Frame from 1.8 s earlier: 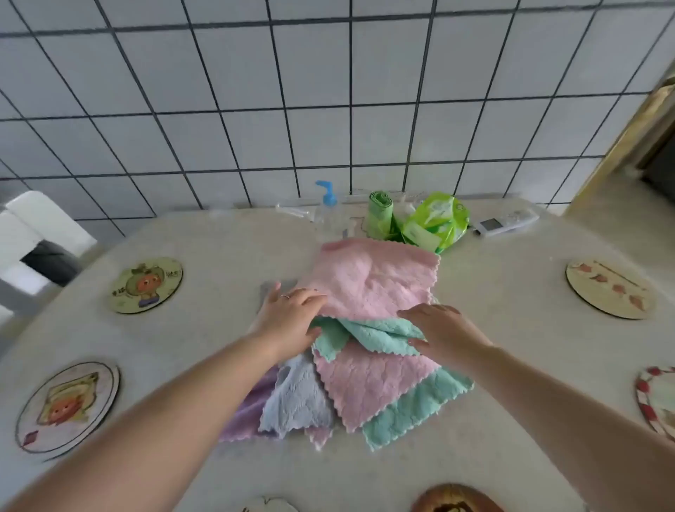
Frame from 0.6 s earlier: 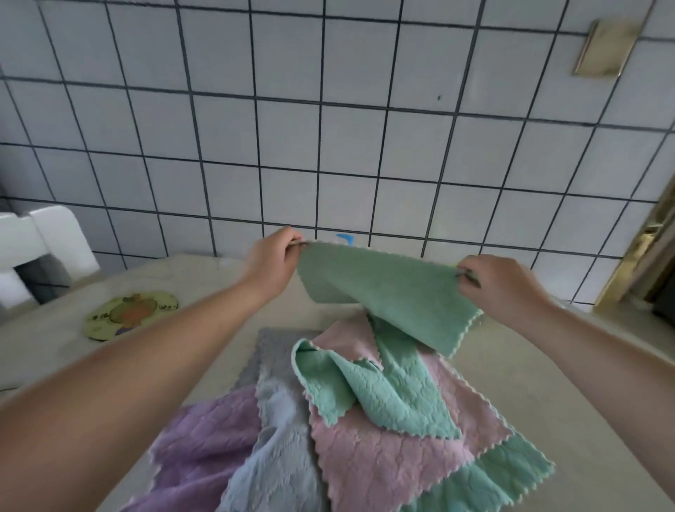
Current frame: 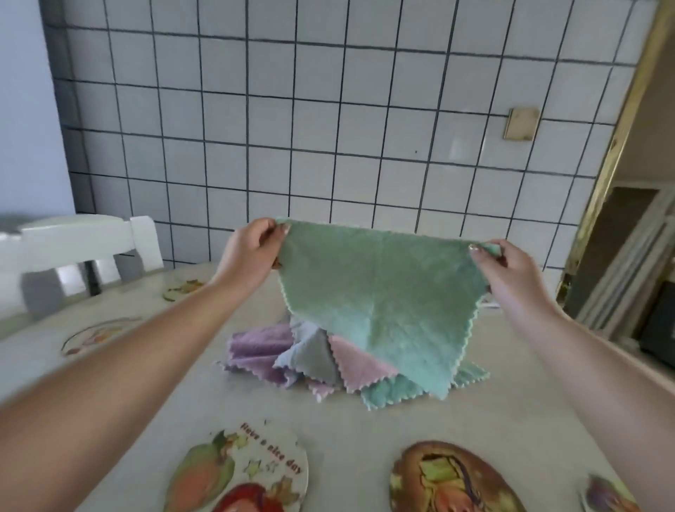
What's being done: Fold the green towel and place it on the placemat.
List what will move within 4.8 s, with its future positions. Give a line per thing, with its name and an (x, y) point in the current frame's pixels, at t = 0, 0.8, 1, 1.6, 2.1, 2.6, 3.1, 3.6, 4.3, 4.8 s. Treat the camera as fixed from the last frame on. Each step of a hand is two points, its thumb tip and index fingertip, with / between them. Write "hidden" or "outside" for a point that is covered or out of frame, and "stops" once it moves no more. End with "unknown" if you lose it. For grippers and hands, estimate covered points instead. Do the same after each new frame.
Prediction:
green towel with pink back: (380, 296) outside outside (367, 497) (365, 500) (365, 497) (360, 506) (359, 500) (327, 506) outside
left hand: (284, 224)/(280, 245) outside (255, 466)/(249, 466) (276, 423)/(268, 416) (279, 424)/(268, 383) (350, 508)/(342, 476) outside/(289, 440) outside outside (141, 475)/(140, 490)
right hand: (468, 246)/(467, 258) outside (462, 483)/(466, 498) (444, 446)/(455, 459) (449, 443)/(452, 427) (354, 501)/(364, 449) outside/(436, 464) (360, 444)/(351, 439) (329, 424)/(325, 414) (254, 457)/(230, 426)

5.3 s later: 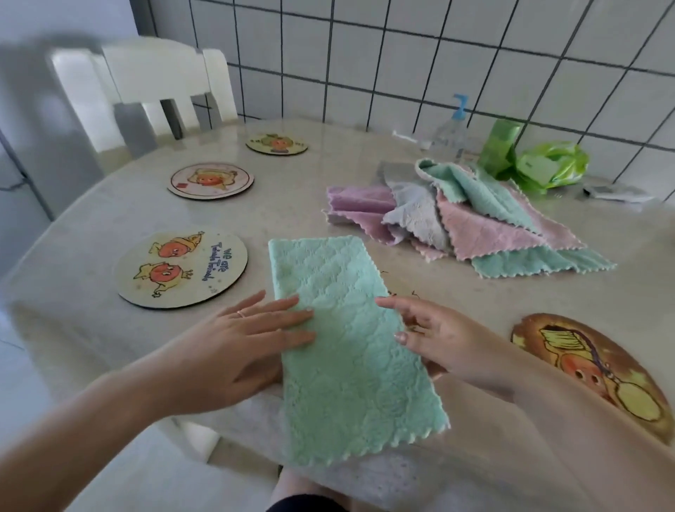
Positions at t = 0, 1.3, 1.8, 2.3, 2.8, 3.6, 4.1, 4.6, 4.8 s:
green towel with pink back: (348, 348) (328, 278) (322, 279) (332, 278) (325, 279) (320, 264) (304, 186) (283, 144) (279, 142)
left hand: (288, 365)/(318, 333) (295, 276)/(305, 266) (293, 261)/(274, 220) (321, 245)/(319, 216) (323, 272)/(301, 239) (293, 273)/(289, 240) (267, 184)/(274, 161) (256, 123)/(264, 107) (252, 121)/(264, 110)
right hand: (390, 335)/(369, 302) (366, 260)/(385, 283) (357, 253)/(361, 236) (342, 234)/(334, 214) (339, 264)/(344, 235) (347, 267)/(344, 231) (330, 180)/(326, 154) (306, 146)/(301, 129) (299, 145)/(297, 132)

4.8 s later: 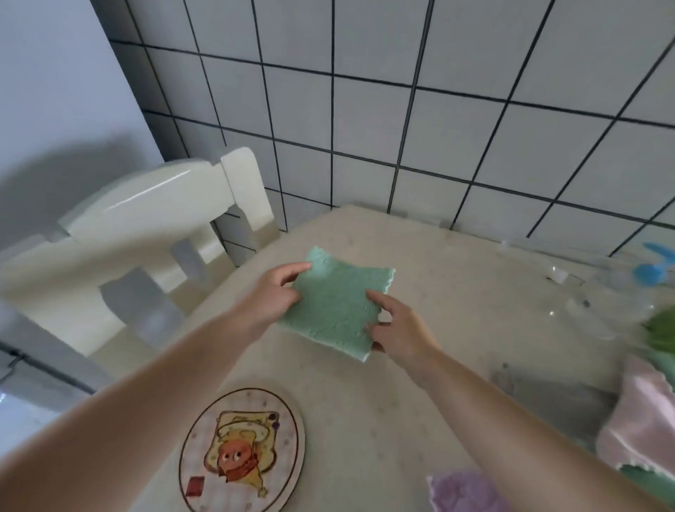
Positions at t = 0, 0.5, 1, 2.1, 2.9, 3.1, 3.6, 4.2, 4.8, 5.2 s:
green towel with pink back: (643, 433) (643, 433) hidden outside (646, 463) (644, 394) (556, 319) outside outside outside
left hand: (295, 296)/(312, 264) (296, 286)/(313, 259) (334, 298)/(325, 267) (622, 487)/(617, 477) outside outside (622, 309)/(590, 275) unknown
right hand: (370, 332)/(363, 295) (358, 319)/(357, 290) (337, 308)/(359, 280) outside/(650, 465) outside outside outside unknown

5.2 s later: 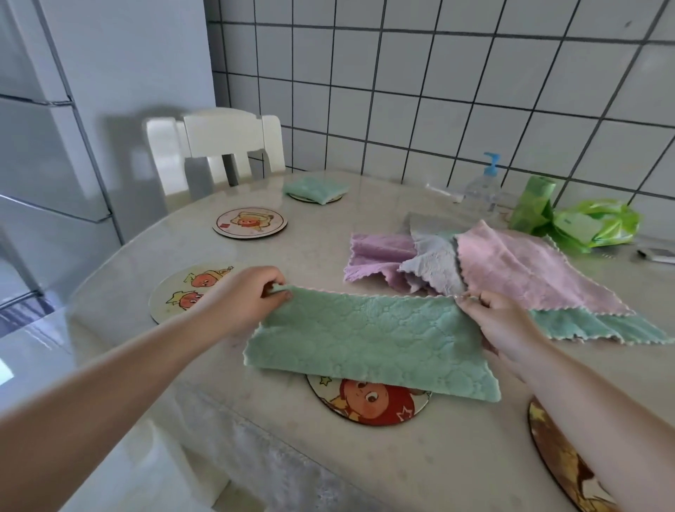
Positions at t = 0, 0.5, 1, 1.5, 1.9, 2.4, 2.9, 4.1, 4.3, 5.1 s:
green towel with pink back: (371, 340) (370, 336) (371, 332) (369, 330) (370, 328) (368, 329) (357, 330) (355, 389) (355, 390) (350, 335)
left hand: (294, 289)/(286, 293) (299, 284)/(290, 283) (296, 277)/(287, 271) (296, 277)/(287, 274) (362, 307)/(361, 288) (337, 325)/(316, 283) (375, 365)/(388, 351) (286, 369)/(313, 354) (295, 400)/(325, 361) (308, 345)/(312, 329)
right hand: (453, 296)/(449, 307) (449, 296)/(448, 296) (451, 291)/(450, 285) (452, 291)/(456, 282) (382, 309)/(380, 283) (409, 340)/(416, 303) (371, 300)/(366, 287) (399, 361)/(375, 330) (420, 380)/(387, 377) (395, 335)/(402, 355)

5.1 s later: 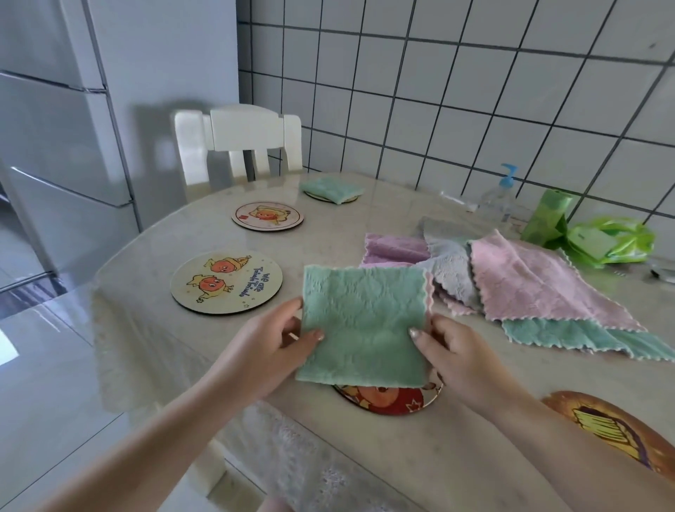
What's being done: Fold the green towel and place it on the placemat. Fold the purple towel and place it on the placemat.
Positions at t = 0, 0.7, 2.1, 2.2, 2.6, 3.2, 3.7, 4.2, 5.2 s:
green towel with pink back: (365, 325) (357, 325) (360, 328) (358, 326) (318, 268) (269, 194) (269, 207) (276, 208) (281, 208)
left hand: (325, 331)/(328, 316) (326, 299)/(308, 278) (340, 317)/(336, 278) (333, 318)/(337, 276) (288, 264)/(299, 234) (251, 185)/(265, 173) (249, 196)/(262, 192) (276, 204)/(270, 200) (398, 231)/(406, 236)
right hand: (408, 329)/(413, 349) (398, 314)/(406, 326) (383, 325)/(388, 293) (383, 324)/(387, 289) (347, 273)/(347, 249) (295, 206)/(286, 193) (287, 218)/(282, 212) (271, 215)/(286, 206) (445, 232)/(433, 229)

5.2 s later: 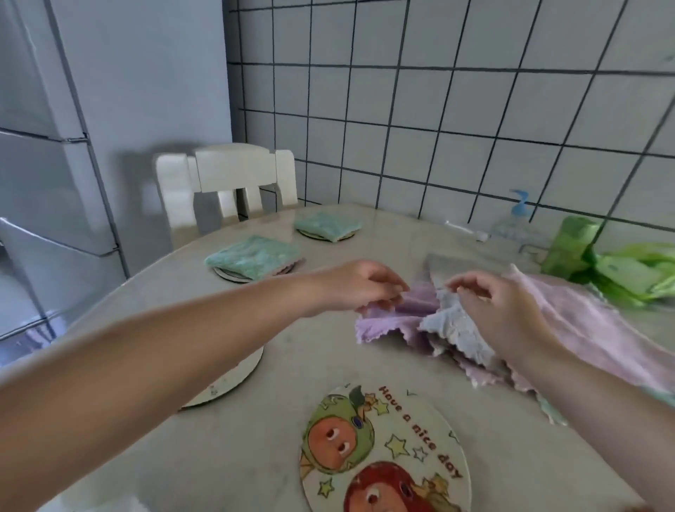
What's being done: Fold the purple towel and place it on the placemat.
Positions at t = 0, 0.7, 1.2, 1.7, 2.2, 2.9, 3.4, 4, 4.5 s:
purple towel with gray back: (456, 322) (445, 309) (461, 293) (471, 250) (494, 221) (502, 190) (468, 173) (397, 429) (400, 456)
pink towel with green back: (596, 333) (596, 333) (596, 333) (619, 321) (647, 306) (652, 270) (595, 330) stops
left hand: (398, 289)/(409, 293) (434, 368)/(446, 342) (470, 279)/(485, 290) (472, 192)/(488, 202) (471, 57)/(490, 67) (458, 27)/(474, 39) outside (208, 503)/(234, 464) (269, 426)/(281, 423)
right hand: (457, 288)/(442, 286) (478, 384)/(457, 350) (523, 328)/(503, 296) (558, 300)/(545, 264) (608, 145)/(579, 109) outside outside/(662, 66) outside (517, 463)/(535, 502)

